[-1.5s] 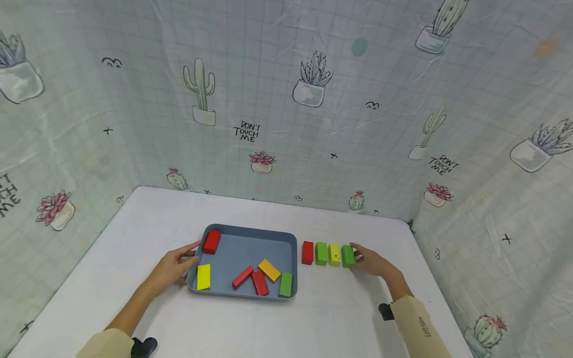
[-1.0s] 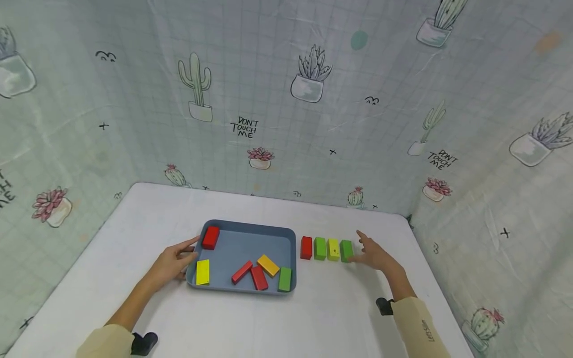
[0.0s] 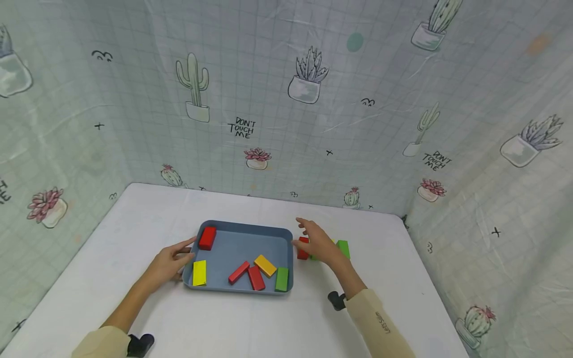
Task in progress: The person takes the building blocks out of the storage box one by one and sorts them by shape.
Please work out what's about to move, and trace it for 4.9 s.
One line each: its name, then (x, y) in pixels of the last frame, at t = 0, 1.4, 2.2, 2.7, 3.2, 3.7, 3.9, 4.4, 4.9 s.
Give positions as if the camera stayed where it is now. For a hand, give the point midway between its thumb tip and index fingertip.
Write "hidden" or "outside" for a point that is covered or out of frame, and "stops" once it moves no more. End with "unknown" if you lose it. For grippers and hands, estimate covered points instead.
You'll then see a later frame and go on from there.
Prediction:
thick red block: (207, 238) (207, 238) (207, 238) (206, 237) (205, 239) (207, 239) (213, 237) (229, 234) (253, 232)
right hand: (293, 232) (217, 244) (207, 242) (205, 241) (205, 241) (207, 240) (212, 238) (229, 235) (252, 233)

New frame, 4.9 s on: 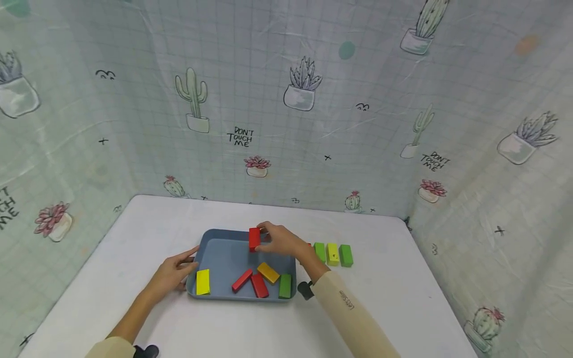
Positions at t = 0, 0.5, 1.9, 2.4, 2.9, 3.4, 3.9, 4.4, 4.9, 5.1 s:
thick red block: (254, 240) (279, 237) (357, 240) (362, 253) stops
right hand: (253, 240) (278, 237) (357, 240) (362, 254) (362, 260) (362, 257) (360, 257) (360, 249) (327, 238) (304, 244)

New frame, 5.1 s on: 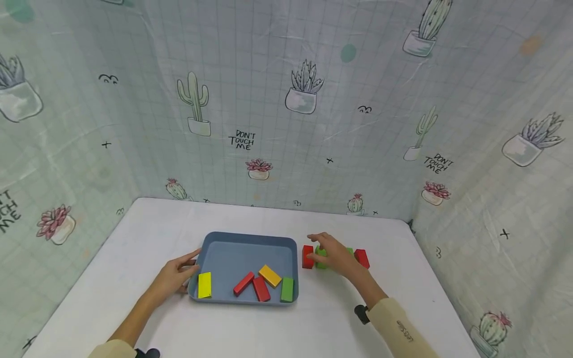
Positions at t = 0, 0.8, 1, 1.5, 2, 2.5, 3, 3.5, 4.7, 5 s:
flat orange block: (269, 275) (269, 276) (270, 277) (270, 276) (272, 269) (296, 262) (312, 279) (308, 287) hidden hidden
right hand: (306, 248) (268, 279) (265, 279) (266, 279) (269, 270) (294, 263) (309, 279) (304, 288) (288, 292) (282, 285)

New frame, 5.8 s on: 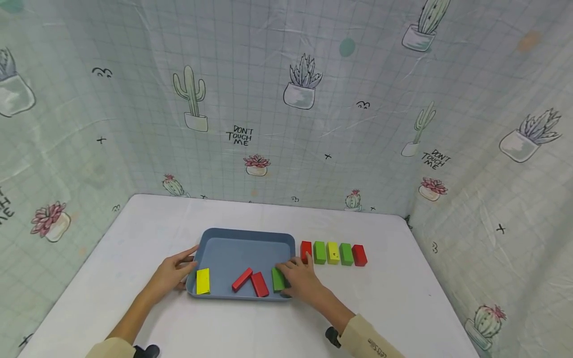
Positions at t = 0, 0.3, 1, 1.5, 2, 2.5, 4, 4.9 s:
flat green block: (278, 279) (282, 275) (306, 267) (321, 278) stops
flat red block: (260, 284) (260, 284) (260, 284) (260, 284) (260, 284) (260, 284) (261, 284) (289, 268)
right hand: (276, 280) (280, 275) (305, 268) (320, 277) (320, 285) (299, 272) (259, 283) (286, 268)

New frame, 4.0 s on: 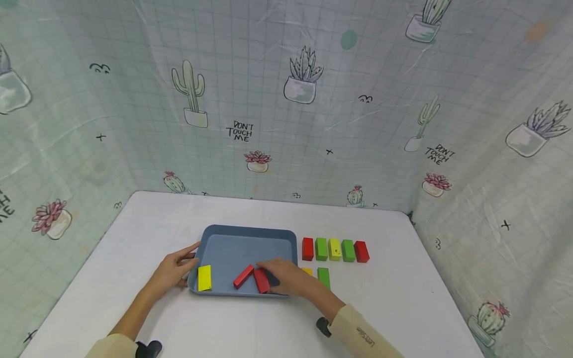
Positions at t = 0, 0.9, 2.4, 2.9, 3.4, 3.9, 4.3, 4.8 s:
flat red block: (262, 280) (291, 264) (336, 277) stops
right hand: (260, 280) (287, 264) (336, 276) (336, 279) (336, 277) (303, 261) (254, 271) (241, 277)

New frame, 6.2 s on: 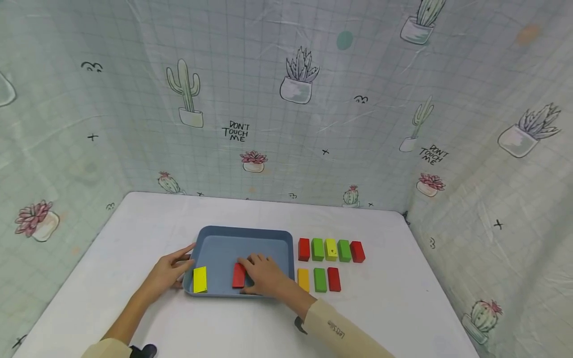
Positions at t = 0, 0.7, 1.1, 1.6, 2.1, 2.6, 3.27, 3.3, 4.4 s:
flat red block: (239, 275) (243, 272) (259, 263) (274, 257) (289, 258) (301, 260) (321, 268) (322, 268) (347, 276)
right hand: (236, 277) (238, 272) (255, 264) (270, 258) (286, 259) (298, 260) (318, 267) (319, 267) (345, 279)

